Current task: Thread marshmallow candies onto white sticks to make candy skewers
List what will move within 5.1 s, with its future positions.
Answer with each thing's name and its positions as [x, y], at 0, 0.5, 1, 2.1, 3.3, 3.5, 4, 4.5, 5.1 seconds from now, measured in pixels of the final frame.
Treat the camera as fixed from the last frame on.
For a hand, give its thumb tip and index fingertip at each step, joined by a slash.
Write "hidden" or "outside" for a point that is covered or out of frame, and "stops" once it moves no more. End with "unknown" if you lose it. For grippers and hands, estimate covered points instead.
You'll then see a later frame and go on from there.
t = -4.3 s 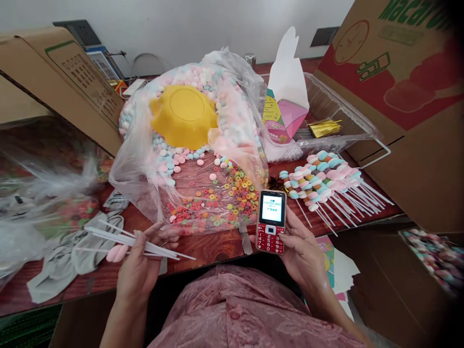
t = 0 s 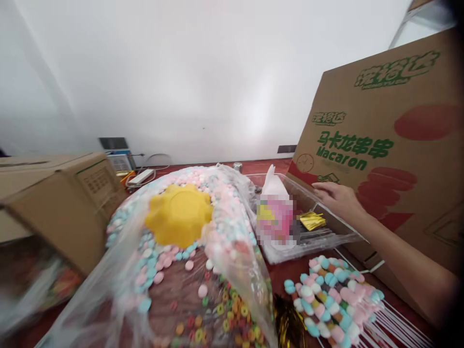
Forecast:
yellow ring candy: hidden hidden hidden hidden hidden hidden [209, 342] outside outside
right hand: [320, 193]/[313, 191] outside outside outside outside outside outside outside outside

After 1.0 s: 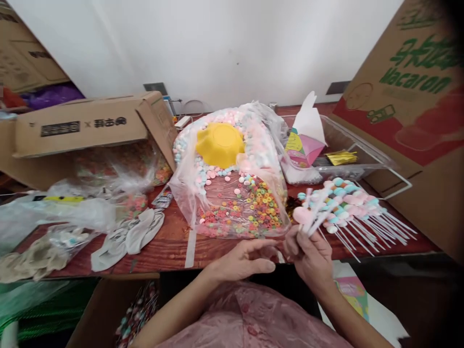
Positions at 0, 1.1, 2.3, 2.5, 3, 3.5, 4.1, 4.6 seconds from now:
bunch of white sticks: [314, 218] [270, 232] [304, 223] [301, 223] [300, 226] [276, 229] [267, 229] [271, 227]
white stick with pink marshmallow: [302, 216] [258, 237] [284, 227] [284, 229] [282, 230] [265, 233] [258, 233] [260, 234]
yellow ring candy: hidden hidden hidden hidden [241, 211] [241, 209] [241, 217] [256, 229]
left hand: [276, 268]/[282, 249] [247, 221]/[248, 221] [234, 212]/[235, 213] [232, 209]/[235, 210] [236, 211]/[239, 215] [244, 210]/[241, 202] [244, 223]/[241, 210] [260, 230]/[259, 228]
right hand: [296, 235]/[290, 239] [267, 244]/[264, 252] [289, 239]/[287, 240] [287, 240]/[286, 240] [287, 242]/[284, 244] [277, 244]/[269, 238] [269, 245]/[261, 237] [265, 242]/[260, 240]

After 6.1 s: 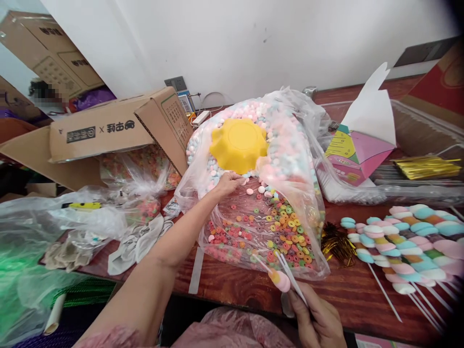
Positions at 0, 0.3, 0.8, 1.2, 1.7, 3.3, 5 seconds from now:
bunch of white sticks: [293, 280] [292, 278] [309, 277] [301, 274] [292, 282] [296, 268] hidden
white stick with pink marshmallow: [282, 282] [283, 281] [296, 281] [289, 278] [286, 283] [278, 274] hidden
yellow ring candy: [275, 276] [276, 276] [289, 275] [283, 271] [279, 277] [271, 264] hidden
pink marshmallow: [249, 191] [252, 193] [254, 201] [250, 241] [250, 248] [258, 246] hidden
left hand: [248, 181]/[246, 187] [256, 194]/[250, 201] [260, 207]/[258, 198] [258, 254]/[251, 233] [262, 262]/[250, 242] [260, 256]/[264, 246] [255, 210]/[258, 214]
right hand: [292, 296]/[282, 279] [294, 297]/[284, 280] [306, 296]/[295, 282] [303, 298]/[292, 282] [303, 303]/[288, 286] [285, 292]/[277, 287] unknown

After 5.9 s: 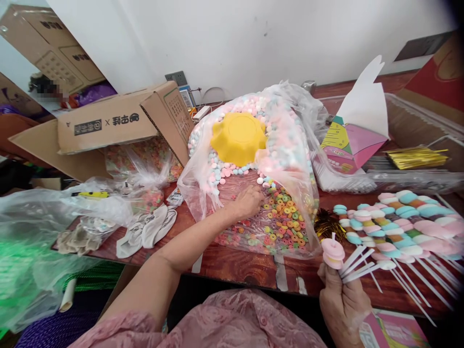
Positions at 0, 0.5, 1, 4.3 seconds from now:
bunch of white sticks: [357, 264] [313, 252] [284, 253] hidden
white stick with pink marshmallow: [334, 259] [303, 256] [279, 260] hidden
yellow ring candy: [333, 256] [300, 251] [275, 256] hidden
pink marshmallow: [333, 249] [296, 243] [269, 246] hidden
green ring candy: [262, 199] [264, 212] [249, 227] hidden
left hand: [259, 203]/[263, 207] [267, 219]/[264, 209] [251, 234]/[245, 224] [230, 172]/[234, 169]
right hand: [325, 264]/[321, 264] [308, 270]/[302, 262] [287, 275]/[279, 265] unknown

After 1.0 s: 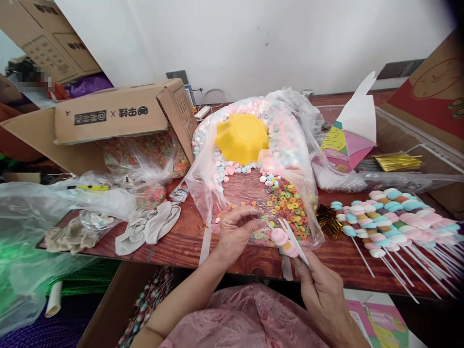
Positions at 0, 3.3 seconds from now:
left hand: [266, 223]/[259, 215] [234, 170]/[238, 167]

